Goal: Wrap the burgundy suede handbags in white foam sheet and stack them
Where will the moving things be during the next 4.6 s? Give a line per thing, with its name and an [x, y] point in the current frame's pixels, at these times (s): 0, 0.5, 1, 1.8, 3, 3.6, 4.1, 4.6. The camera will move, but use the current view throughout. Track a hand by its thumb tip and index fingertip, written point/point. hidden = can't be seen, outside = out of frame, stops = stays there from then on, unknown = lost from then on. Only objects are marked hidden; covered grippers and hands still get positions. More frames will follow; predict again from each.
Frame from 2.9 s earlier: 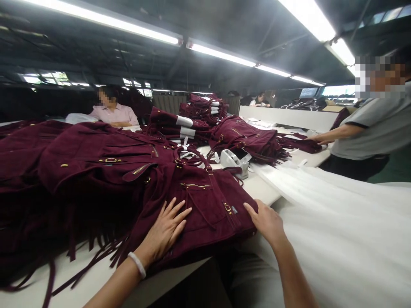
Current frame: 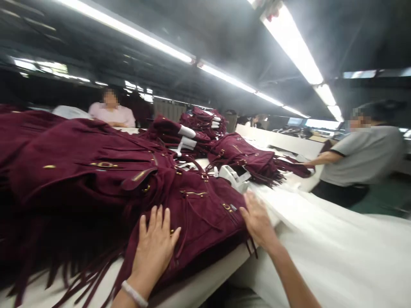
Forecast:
white foam sheet strip: hidden hidden hidden [334, 116] [205, 191] [203, 226] [203, 233] [209, 237]
right hand: [241, 210]/[241, 196] [273, 227]/[268, 216] [362, 275]/[349, 247] outside [220, 220]/[213, 222] [218, 241]/[219, 254] [223, 253]/[226, 259] [226, 257]/[226, 265]

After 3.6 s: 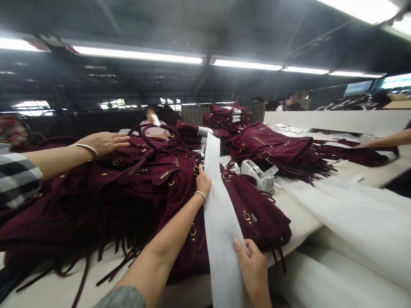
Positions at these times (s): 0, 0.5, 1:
white foam sheet strip: [222, 222] [222, 230] [225, 234]
left hand: [208, 177]/[203, 165] [218, 192]/[217, 191] [224, 235]/[227, 238]
right hand: [233, 240]/[236, 252] [239, 252]/[245, 259] [242, 257]/[244, 265]

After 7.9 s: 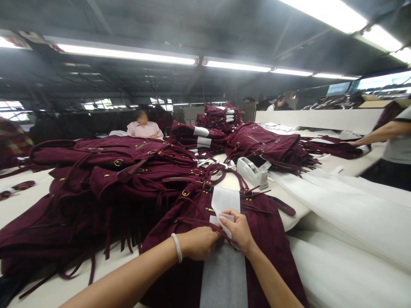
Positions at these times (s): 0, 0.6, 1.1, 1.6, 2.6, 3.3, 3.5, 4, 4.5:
burgundy suede handbag: [222, 248] [225, 238] [226, 240] [215, 248] [218, 258] [223, 250] [219, 249] [221, 254] [221, 253]
white foam sheet strip: [225, 252] [226, 236] [228, 243] [229, 254] [233, 257] [227, 243] [225, 241] [226, 248] [225, 244]
left hand: [216, 248]/[224, 246] [225, 197]/[229, 197] [219, 190]/[218, 192] [203, 179]/[202, 179] [229, 239]/[232, 239] [226, 212]/[226, 214] [224, 207]/[225, 209] [220, 211]/[219, 213] [221, 208]/[217, 212]
right hand: [220, 217]/[223, 218] [248, 206]/[243, 201] [250, 204]/[244, 201] [245, 208]/[245, 205] [252, 204]/[250, 203] [239, 201]/[242, 207] [232, 216]/[224, 217] [245, 250]/[229, 240] [226, 256]/[213, 245]

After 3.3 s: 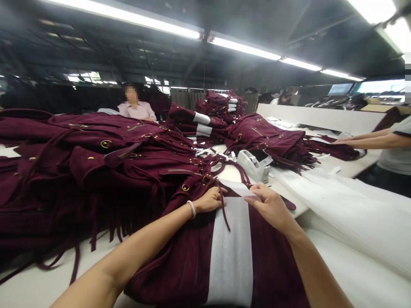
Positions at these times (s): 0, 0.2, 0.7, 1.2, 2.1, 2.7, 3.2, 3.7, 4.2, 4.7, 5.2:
white foam sheet strip: [231, 240] [230, 238] [228, 244] [227, 238] [231, 246] [228, 248] [229, 247] [229, 245] [229, 243] [229, 240] [225, 243]
left hand: [227, 205]/[226, 207] [225, 200]/[225, 202] [221, 203]/[219, 205] [222, 201]/[217, 204] [229, 185]/[225, 191] [227, 197]/[224, 201] [227, 201]/[224, 205] [226, 200]/[225, 201] [224, 199]/[224, 199] [243, 227]/[241, 213] [234, 221]/[231, 204]
right hand: [245, 197]/[248, 202] [238, 212]/[230, 212] [248, 246]/[232, 236] [227, 251]/[213, 239] [235, 235]/[231, 244] [236, 263]/[238, 278] [253, 241]/[242, 247] [244, 226]/[246, 236] [230, 229]/[225, 214] [234, 232]/[226, 215] [234, 209]/[227, 200]

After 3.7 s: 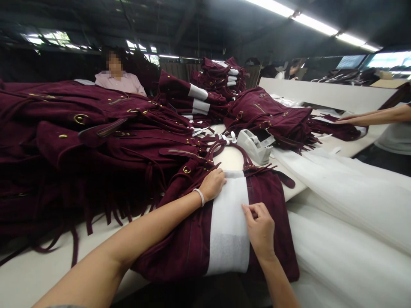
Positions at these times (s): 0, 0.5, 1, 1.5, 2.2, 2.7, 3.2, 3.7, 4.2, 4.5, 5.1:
white foam sheet strip: [229, 222] [229, 220] [229, 218] [226, 221] [230, 205] [230, 206] [231, 205] [227, 216] [227, 224] stops
piece of clear tape: hidden hidden hidden hidden hidden [264, 138] [269, 154] [263, 156] [230, 179] [229, 179] [229, 183]
left hand: [226, 181]/[225, 182] [224, 180]/[224, 180] [244, 206]/[242, 193] [234, 201]/[231, 185] [233, 198]/[229, 182] [234, 198]/[229, 182] [233, 198]/[229, 182] [234, 199]/[229, 181] [233, 199]/[229, 183] stops
right hand: [246, 206]/[246, 215] [230, 209]/[226, 194] [234, 211]/[227, 196] [234, 190]/[227, 181] [262, 139]/[262, 146] [267, 134]/[268, 139] [268, 152]/[272, 158] [267, 154]/[267, 157] [235, 174]/[237, 176] [234, 173]/[237, 174] [233, 177]/[239, 176]

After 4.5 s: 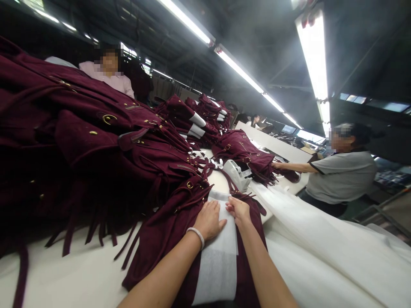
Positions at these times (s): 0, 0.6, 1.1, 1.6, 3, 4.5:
white foam sheet strip: [218, 246] [220, 246] [220, 247] [220, 247] [220, 249] [223, 227]
right hand: [227, 196]/[229, 198] [223, 200]/[229, 200] [225, 197]/[228, 198] [226, 194]/[226, 193] [225, 207]/[234, 204] [253, 174]/[253, 178]

